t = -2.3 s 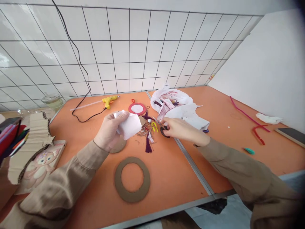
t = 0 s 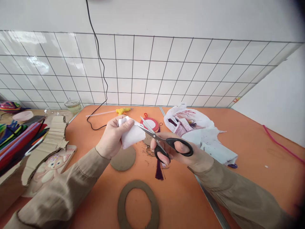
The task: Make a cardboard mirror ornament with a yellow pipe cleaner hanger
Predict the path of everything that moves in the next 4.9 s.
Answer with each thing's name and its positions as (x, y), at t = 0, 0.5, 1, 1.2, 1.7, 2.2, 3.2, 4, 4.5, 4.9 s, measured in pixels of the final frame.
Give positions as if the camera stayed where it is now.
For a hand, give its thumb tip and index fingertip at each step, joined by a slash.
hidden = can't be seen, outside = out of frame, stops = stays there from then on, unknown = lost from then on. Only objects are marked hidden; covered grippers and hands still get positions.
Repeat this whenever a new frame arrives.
small white fabric piece: (133, 135) (138, 139) (138, 141) (139, 141) (138, 143) (139, 146) (138, 140) (147, 148) (147, 152) (146, 156)
black-handled scissors: (160, 140) (160, 142) (161, 144) (160, 143) (158, 146) (159, 149) (158, 144) (167, 129) (166, 131) (165, 135)
left hand: (138, 119)/(130, 125) (144, 126)/(136, 133) (143, 129)/(136, 135) (144, 129)/(136, 135) (145, 131)/(137, 137) (145, 136)/(139, 139) (143, 129)/(139, 133) (157, 141)/(148, 145) (161, 143)/(154, 146) (161, 141)/(152, 149)
right hand: (178, 145)/(154, 150) (177, 150)/(152, 152) (180, 153)/(156, 156) (173, 154)/(157, 157) (169, 165)/(152, 159) (169, 166)/(155, 165) (161, 155)/(156, 158) (153, 137)/(156, 131) (151, 145)/(156, 136) (152, 150)/(155, 139)

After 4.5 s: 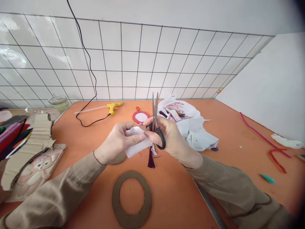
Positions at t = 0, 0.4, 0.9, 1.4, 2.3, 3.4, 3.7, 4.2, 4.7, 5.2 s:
small white fabric piece: (138, 143) (136, 147) (136, 148) (137, 148) (142, 137) (148, 142) (149, 142) (142, 145) (146, 139) (146, 141)
black-handled scissors: (155, 122) (154, 125) (155, 124) (154, 123) (159, 126) (159, 123) (163, 121) (160, 122) (163, 120) (169, 119)
left hand: (150, 133)/(144, 137) (150, 131)/(142, 140) (148, 129)/(144, 142) (150, 135)/(143, 139) (144, 133)/(143, 134) (151, 134)/(146, 137) (152, 135)/(145, 136) (153, 133)/(146, 135) (147, 130)/(146, 143) (145, 137)/(141, 145)
right hand: (141, 136)/(146, 128) (142, 141)/(145, 131) (143, 141)/(146, 130) (140, 140)/(145, 128) (146, 136)/(145, 128) (144, 138)/(146, 123) (149, 133)/(150, 123) (145, 137)/(145, 125) (148, 134)/(149, 123) (150, 132)/(152, 122)

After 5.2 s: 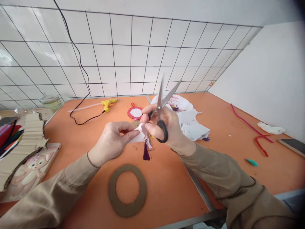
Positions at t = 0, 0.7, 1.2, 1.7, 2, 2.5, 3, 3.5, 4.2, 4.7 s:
small white fabric piece: (138, 134) (138, 138) (137, 136) (135, 139) (134, 138) (133, 141) (134, 143) (134, 120) (137, 124) (128, 123)
black-handled scissors: (159, 112) (155, 114) (157, 109) (149, 115) (150, 114) (146, 117) (145, 117) (151, 113) (146, 116) (147, 118)
left hand: (137, 131)/(134, 139) (137, 133)/(132, 142) (136, 132)/(130, 143) (142, 133)/(132, 142) (143, 130)/(130, 137) (145, 129)/(132, 137) (145, 131)/(135, 138) (125, 123)/(126, 128) (131, 117)/(138, 146) (131, 120)/(130, 120)
right hand: (142, 125)/(143, 116) (143, 128)/(139, 118) (146, 126)/(143, 117) (142, 128)/(137, 121) (139, 124)/(139, 118) (140, 130)/(135, 123) (139, 131)/(135, 122) (138, 117)/(141, 118) (143, 127)/(138, 117) (141, 130)/(136, 122)

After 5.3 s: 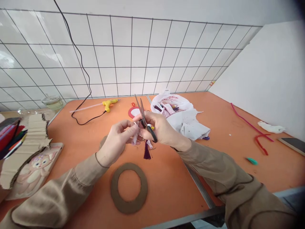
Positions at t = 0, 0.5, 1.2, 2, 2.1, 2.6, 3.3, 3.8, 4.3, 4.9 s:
small white fabric piece: (134, 130) (135, 130) (130, 126) (125, 119) (123, 117) (123, 119) (123, 120) (121, 120) stops
black-handled scissors: (144, 121) (143, 121) (146, 118) (150, 118) (148, 123) (144, 129) (144, 128) (144, 128) (144, 130) (144, 130)
left hand: (141, 124)/(136, 131) (137, 136)/(139, 126) (144, 127)/(139, 131) (135, 120)/(133, 123) (132, 117)/(130, 121) (132, 118)/(131, 124) (133, 118)/(131, 126) (134, 120)/(130, 127) (136, 123)/(130, 130) (134, 123)/(129, 131)
right hand: (140, 133)/(133, 125) (140, 133)/(133, 124) (137, 132)/(134, 116) (139, 133)/(136, 120) (138, 136)/(138, 127) (137, 147)/(132, 133) (139, 145)/(132, 133) (138, 145)/(135, 135) (137, 150)/(135, 137) (137, 149)/(138, 138)

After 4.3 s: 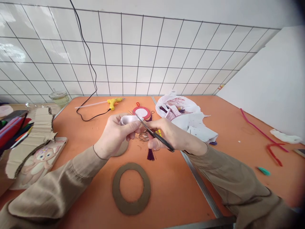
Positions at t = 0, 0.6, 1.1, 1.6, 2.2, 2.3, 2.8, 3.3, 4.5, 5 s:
right hand: (144, 150)/(140, 137) (143, 148)/(144, 138) (142, 146)/(146, 138) (145, 146)/(142, 138) (143, 146)/(147, 139) (142, 145)/(148, 139) (141, 147)/(147, 139) (144, 148)/(145, 140) (144, 147)/(147, 140) (142, 145)/(149, 139)

